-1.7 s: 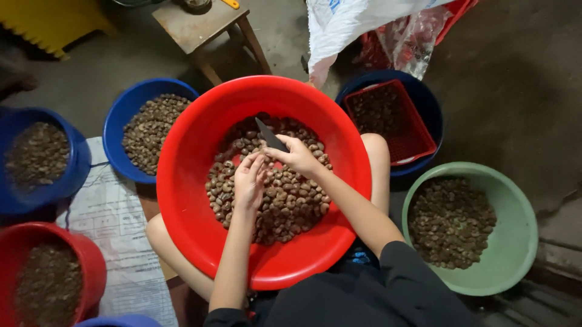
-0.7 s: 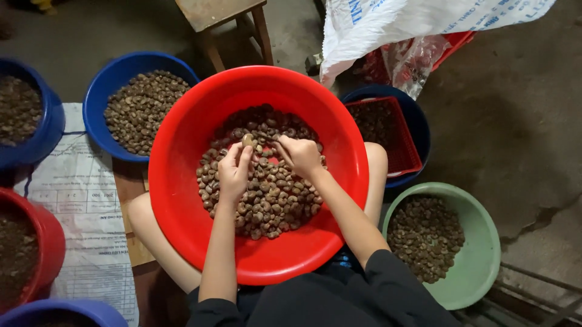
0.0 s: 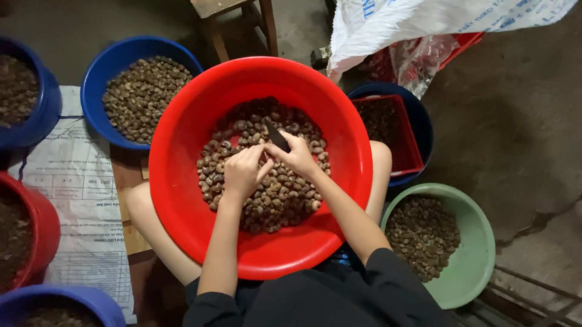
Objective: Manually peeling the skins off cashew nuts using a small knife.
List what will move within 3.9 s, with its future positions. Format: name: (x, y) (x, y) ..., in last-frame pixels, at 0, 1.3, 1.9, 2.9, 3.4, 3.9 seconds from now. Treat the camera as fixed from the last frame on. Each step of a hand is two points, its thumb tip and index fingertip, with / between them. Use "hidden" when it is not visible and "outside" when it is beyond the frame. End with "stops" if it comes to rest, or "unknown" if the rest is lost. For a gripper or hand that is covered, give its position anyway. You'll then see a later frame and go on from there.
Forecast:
small dark knife: (276, 136) (275, 138) (273, 132) (282, 127) (398, 116) (337, 104)
left hand: (272, 156)/(265, 147) (262, 153)/(259, 144) (263, 149)/(264, 141) (262, 152)/(259, 146) (248, 180)/(245, 175) (252, 169)/(250, 150)
right hand: (266, 145)/(272, 151) (268, 147)/(269, 145) (265, 145)/(263, 147) (272, 139)/(276, 137) (386, 104)/(398, 102) (326, 107)/(333, 106)

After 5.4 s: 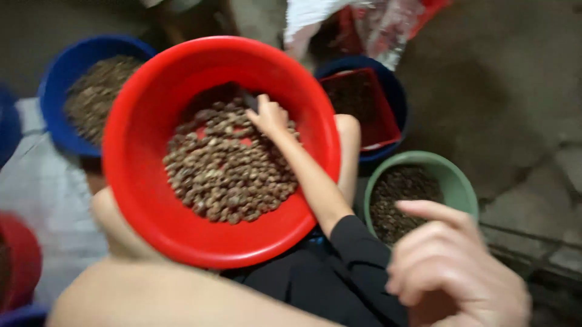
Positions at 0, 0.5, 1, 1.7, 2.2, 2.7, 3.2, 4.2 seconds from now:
small dark knife: (249, 101) (235, 90) (227, 99) (227, 112) (221, 120) (232, 107) (235, 111) (232, 117)
brown cashew nut: hidden hidden (220, 115) (209, 118) (207, 124) (227, 127) (221, 126) (224, 135)
right hand: (247, 112)/(261, 102) (231, 105)/(238, 92) (222, 116)/(221, 115) (231, 118)/(235, 123) (232, 123)/(240, 127) (228, 119)/(233, 127) (230, 120)/(230, 122) (222, 128)/(230, 132)

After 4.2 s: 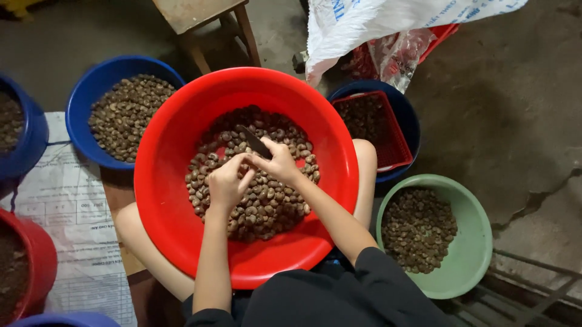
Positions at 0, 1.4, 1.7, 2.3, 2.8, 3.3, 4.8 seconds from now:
small dark knife: (257, 144) (260, 144) (306, 128) (316, 119) (290, 122) (262, 133) (246, 146)
brown cashew nut: hidden hidden hidden hidden hidden (254, 147) (228, 149)
left hand: (255, 165)/(250, 157) (254, 160)/(251, 154) (260, 168)/(250, 158) (250, 172)/(250, 172) (251, 180)/(251, 177) (252, 152)/(247, 147) (233, 155)/(224, 148)
right hand: (246, 153)/(253, 157) (249, 156)/(259, 156) (297, 123)/(299, 120) (302, 118)/(315, 118) (278, 128)/(284, 132) (254, 150)/(257, 144) (257, 152)/(260, 154)

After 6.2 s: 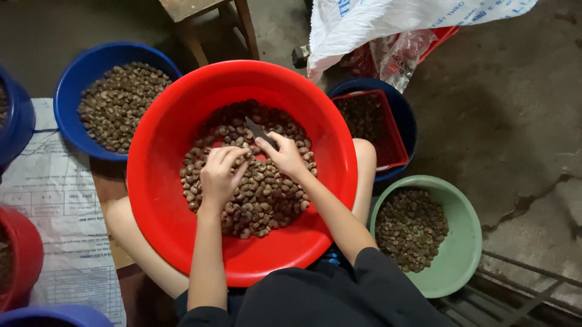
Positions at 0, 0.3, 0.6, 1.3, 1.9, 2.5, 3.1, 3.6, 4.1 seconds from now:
small dark knife: (261, 134) (255, 133) (255, 132) (248, 142) (253, 134) (254, 137) (250, 148) (264, 142) (400, 113)
brown cashew nut: (248, 154) (252, 152) (251, 152) (232, 145) (242, 148) (241, 148) (235, 149) (249, 152) hidden
left hand: (245, 160)/(244, 150) (252, 158)/(252, 151) (250, 158)/(250, 150) (229, 146)/(237, 148) (243, 154)/(244, 148) (247, 153)/(248, 148) (240, 153)/(245, 156) (252, 162)/(248, 155) (225, 172)/(209, 161)
right hand: (258, 143)/(260, 147) (253, 145)/(253, 151) (252, 146)/(253, 151) (253, 148)/(260, 153) (256, 142)/(265, 150) (250, 147)/(253, 153) (252, 152)/(256, 154) (255, 153)/(256, 149) (379, 98)/(402, 100)

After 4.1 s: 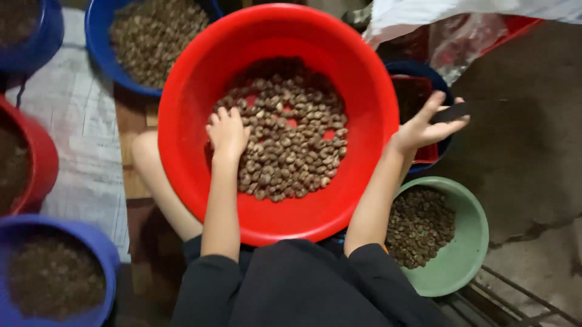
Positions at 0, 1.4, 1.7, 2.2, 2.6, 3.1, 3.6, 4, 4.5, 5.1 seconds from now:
small dark knife: (452, 113) (297, 79) (293, 83) (301, 86) (284, 102) (288, 103) (306, 96) (291, 112) (303, 104) (299, 100)
brown cashew nut: hidden (277, 99) (281, 97) (283, 100) (269, 94) (273, 98) (288, 113) (273, 103) (281, 108) (285, 116)
left hand: (248, 131)/(234, 116) (277, 107)/(275, 98) (278, 106)/(276, 93) (285, 107)/(284, 90) (272, 102)/(267, 89) (274, 106)/(270, 92) (287, 123)/(284, 110) (269, 108)/(278, 112) (285, 116)/(284, 111) (292, 124)/(294, 113)
right hand: (434, 91)/(459, 99) (286, 91)/(292, 88) (284, 97)/(283, 89) (289, 102)/(288, 93) (292, 108)/(292, 112) (297, 109)/(299, 109) (292, 107)/(292, 112) (287, 114)/(289, 119) (296, 108)/(301, 115) (292, 114)/(288, 111)

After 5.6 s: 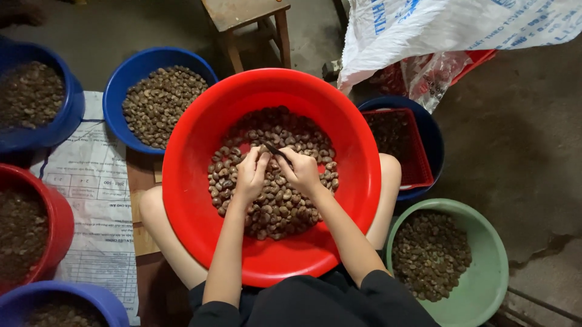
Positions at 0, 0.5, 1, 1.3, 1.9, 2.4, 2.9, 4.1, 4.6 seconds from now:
small dark knife: (276, 152) (288, 139) (429, 143) (376, 132) (331, 130) (321, 130) (319, 131) (292, 136) (280, 147)
brown cashew nut: (264, 150) (273, 155) (392, 133) hidden hidden hidden hidden hidden hidden
left hand: (266, 156)/(272, 156) (273, 164)/(278, 160) (241, 168)/(227, 158) (242, 174)/(237, 167) (266, 170)/(258, 167) (298, 186)/(297, 181) (300, 185)/(300, 184) (277, 158)/(281, 165) (266, 161)/(268, 166)
right hand: (277, 156)/(276, 157) (286, 151)/(286, 150) (409, 130)/(421, 130) (362, 127)/(372, 125) (321, 133)/(326, 133) (314, 138)/(320, 139) (310, 137)/(317, 141) (289, 149)/(288, 148) (288, 153)/(293, 157)

